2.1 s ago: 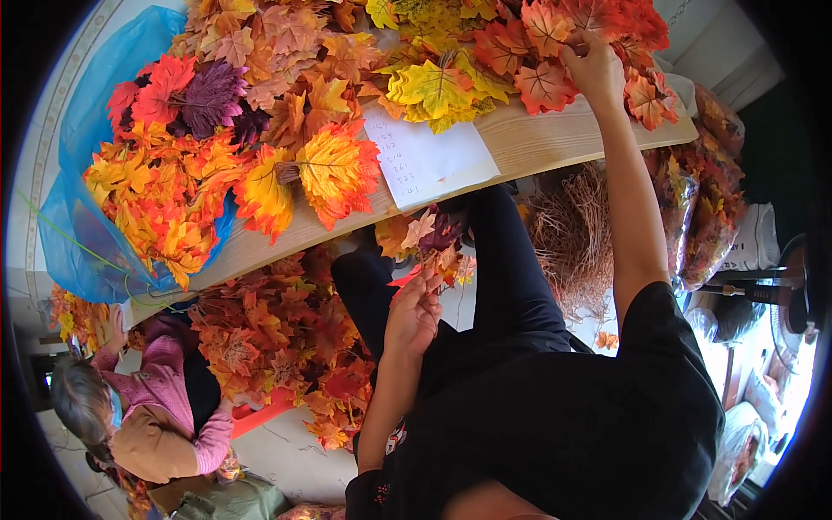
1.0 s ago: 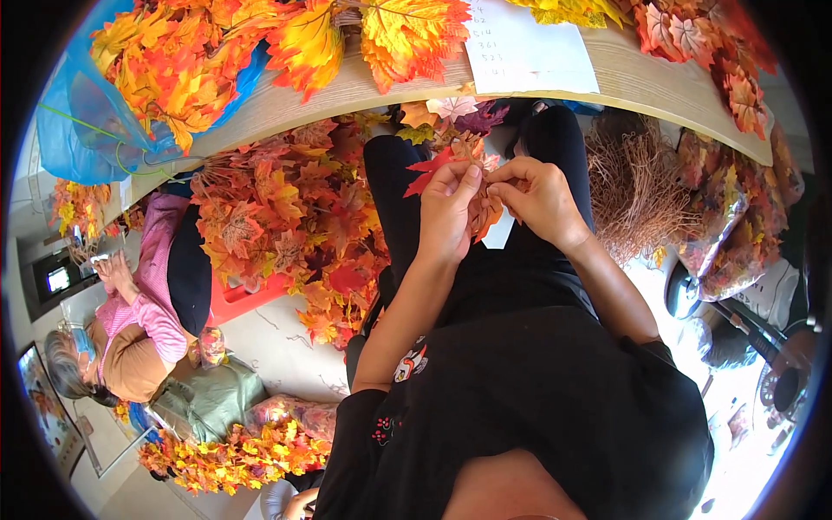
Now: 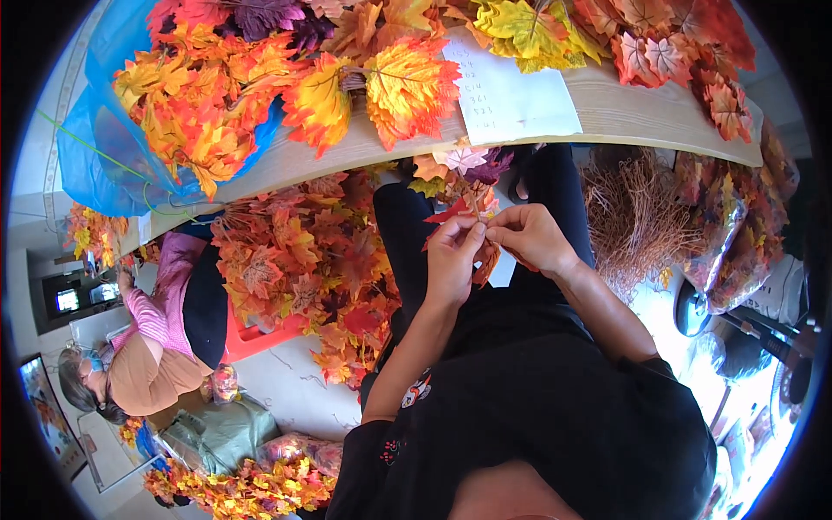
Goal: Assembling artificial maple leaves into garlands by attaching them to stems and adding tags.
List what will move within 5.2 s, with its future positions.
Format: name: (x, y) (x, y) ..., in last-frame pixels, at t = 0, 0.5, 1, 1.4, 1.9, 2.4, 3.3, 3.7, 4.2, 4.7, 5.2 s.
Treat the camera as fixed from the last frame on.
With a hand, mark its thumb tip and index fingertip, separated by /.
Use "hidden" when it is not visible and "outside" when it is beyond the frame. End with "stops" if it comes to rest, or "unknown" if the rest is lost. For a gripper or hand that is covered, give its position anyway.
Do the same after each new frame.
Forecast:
garland stem with maple leaves: (465, 195) (468, 215) (457, 211) (441, 202) (457, 208) (460, 209) (481, 187) (479, 208) (473, 222) stops
large yellow leaf with red tips: (411, 87) (411, 87) (408, 91) (476, 168) (490, 266) (466, 273) (483, 259) (490, 254) (498, 217) (495, 209) (510, 223)
yellow-orange maple leaf: hidden hidden hidden hidden hidden hidden hidden hidden hidden (365, 141) (316, 224)
left hand: (480, 224)/(481, 224) (480, 231)/(486, 235) (460, 225)/(458, 221) (435, 211)/(435, 200) (457, 214)/(463, 214) (462, 211)/(470, 221) (489, 235)/(484, 227) (474, 225)/(479, 222) (474, 232)/(495, 224) (482, 231)/(494, 223) (470, 223)/(479, 213)
right hand: (487, 230)/(489, 235) (482, 213)/(482, 207) (358, 49)/(357, 39) (537, 156)/(537, 150) (498, 237)/(492, 225) (488, 233)/(488, 230) (500, 206)/(503, 201) (500, 159)/(502, 155) outside outside (498, 2)/outside

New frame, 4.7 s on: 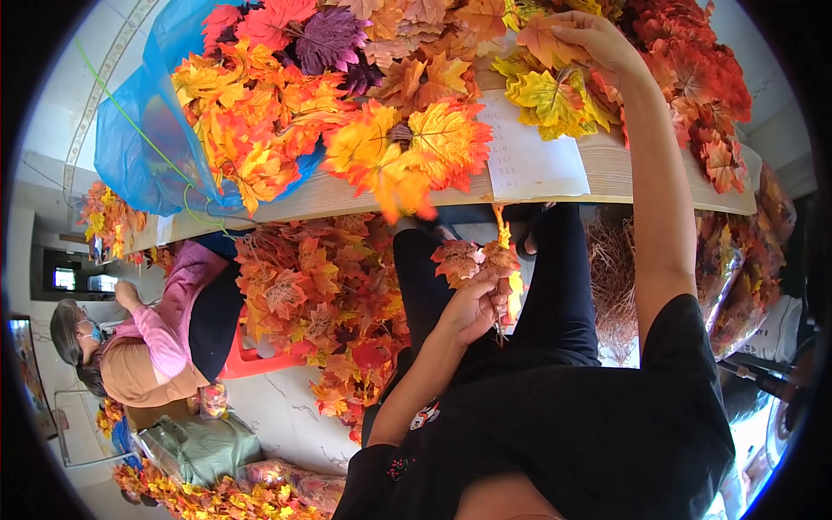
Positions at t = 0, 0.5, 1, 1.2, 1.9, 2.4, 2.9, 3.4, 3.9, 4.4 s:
garland stem with maple leaves: (489, 269) (488, 271) (470, 271) (467, 267) (470, 260) (472, 253) (495, 258) (500, 262) (491, 248) (470, 249)
large yellow leaf with red tips: (508, 260) (519, 274) (505, 244) (495, 244) (506, 233) (515, 225) (510, 208) (526, 220) (519, 220) (496, 215)
orange maple leaf: (549, 40) (511, 66) (546, 112) (524, 271) (492, 290) (491, 261) (494, 227) hidden hidden hidden
yellow-orange maple leaf: (400, 186) (344, 256) hidden hidden hidden hidden hidden hidden hidden hidden
left hand: (496, 279)/(508, 272) (486, 270)/(495, 262) (485, 276)/(495, 268) (478, 271)/(484, 269) (483, 262)/(485, 265) (489, 265)/(490, 267) (511, 291)/(518, 284) (507, 291)/(513, 292) (495, 269)/(501, 272) (476, 269)/(483, 269)
right hand: (555, 29)/(548, 28) (529, 70)/(530, 56) (604, 103)/(579, 83) (567, 257)/(557, 249) (501, 280)/(501, 274) (501, 275)/(500, 275) (520, 242)/(524, 235) (518, 248)/(520, 245) (374, 34)/(374, 27) outside

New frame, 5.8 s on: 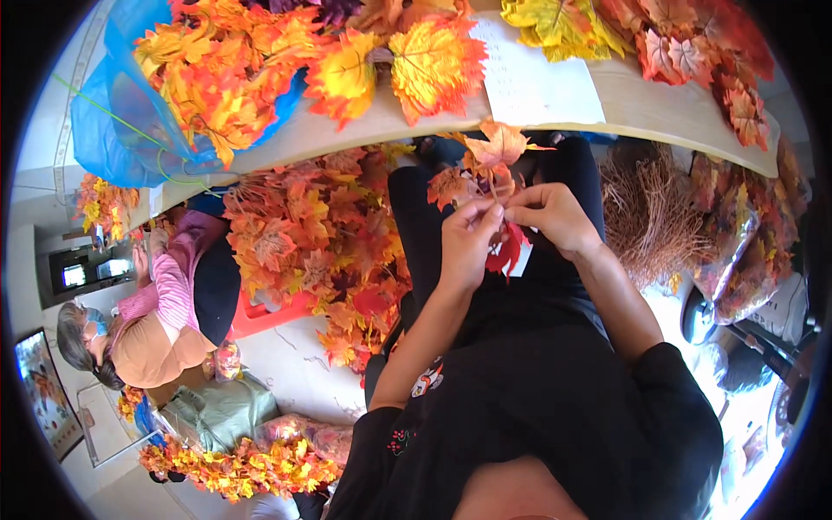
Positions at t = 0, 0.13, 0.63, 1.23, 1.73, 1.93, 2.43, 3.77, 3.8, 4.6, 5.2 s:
garland stem with maple leaves: (486, 190) (488, 192) (511, 192) (511, 193) (511, 196) (512, 195) (507, 191) (496, 182) (495, 184) (496, 197) (492, 198)
peach maple leaf: (497, 144) (498, 147) (512, 151) (493, 150) (493, 153) (494, 152) (487, 149) hidden hidden hidden hidden
red leaf with pale center: hidden hidden (686, 57) (686, 57) (689, 60) (686, 56) (722, 30) (522, 176) (523, 179) (530, 197) (518, 190)
left hand: (496, 205)/(502, 203) (499, 209)/(504, 203) (494, 212)/(497, 214) (487, 206)/(494, 203) (487, 209)/(495, 205) (490, 210)/(497, 207) (486, 206)/(490, 201) (491, 201)/(497, 195) (494, 203)/(500, 198) (487, 222)/(491, 227) (483, 213)/(496, 206)
right hand: (509, 216)/(507, 214) (509, 213)/(506, 211) (581, 110)/(579, 105) (680, 33)/(684, 33) (680, 32)/(687, 34) (673, 32)/(678, 30) (705, 11)/(708, 18) (512, 216)/(511, 213) (512, 216)/(511, 215) (512, 123)/(517, 119) outside

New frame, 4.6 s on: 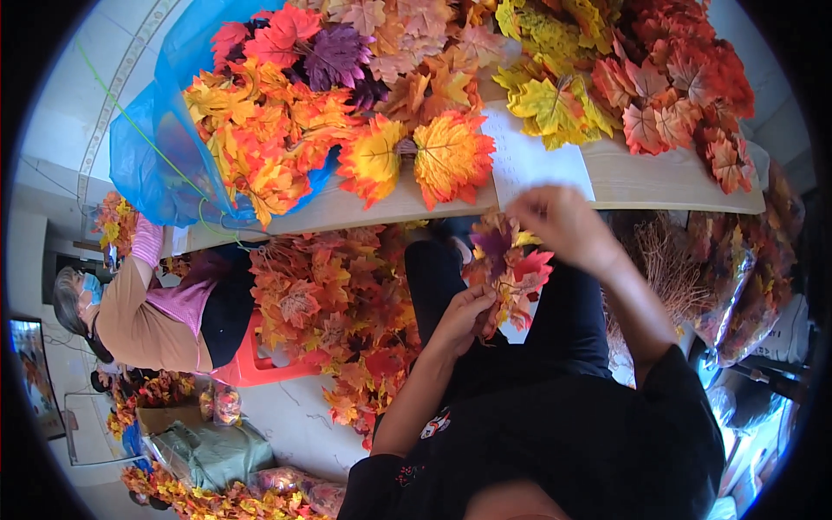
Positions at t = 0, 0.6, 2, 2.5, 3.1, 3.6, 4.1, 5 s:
red leaf with pale center: (532, 270) (521, 264) (520, 238) (526, 233) (523, 252) (521, 267) (515, 251) (494, 244)
brownish-orange maple leaf: (481, 44) (463, 41) (509, 306) (509, 311) (505, 264) (502, 293) hidden hidden
yellow-green maple leaf: hidden hidden hidden hidden hidden (565, 69) (555, 62) (521, 74)
left hand: (494, 293)/(497, 298) (490, 285)/(502, 279) (505, 271)/(505, 272) (507, 277)/(512, 274) (519, 307)/(525, 305) (487, 294)/(498, 292) (487, 287)/(496, 283) (471, 277)/(479, 275)
right hand: (516, 207)/(521, 202) (480, 25)/(477, 16) (516, 285)/(516, 277) (516, 284)/(520, 277) (530, 247)/(532, 243) (545, 193)/(545, 186) (562, 73)/(571, 71) (578, 76)/(579, 66)

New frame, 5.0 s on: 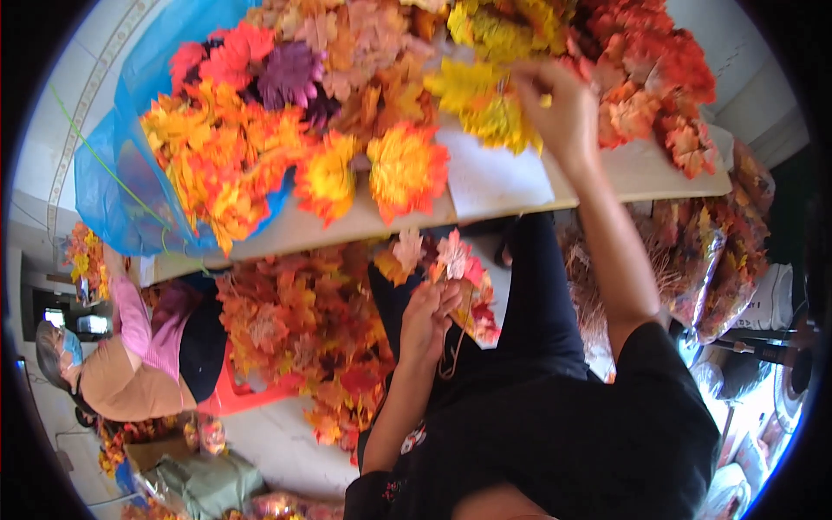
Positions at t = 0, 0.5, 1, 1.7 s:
red leaf with pale center: (454, 255) (460, 247) (458, 248) (468, 246)
yellow-green maple leaf: (465, 86) (469, 306) (456, 326) (457, 321)
left hand: (434, 289)/(442, 286) (446, 278)/(451, 272) (449, 281)/(455, 276) (458, 284)/(464, 279)
right hand: (525, 81)/(525, 71) (494, 283)/(490, 279) (469, 290)/(464, 275) (471, 284)/(473, 273)

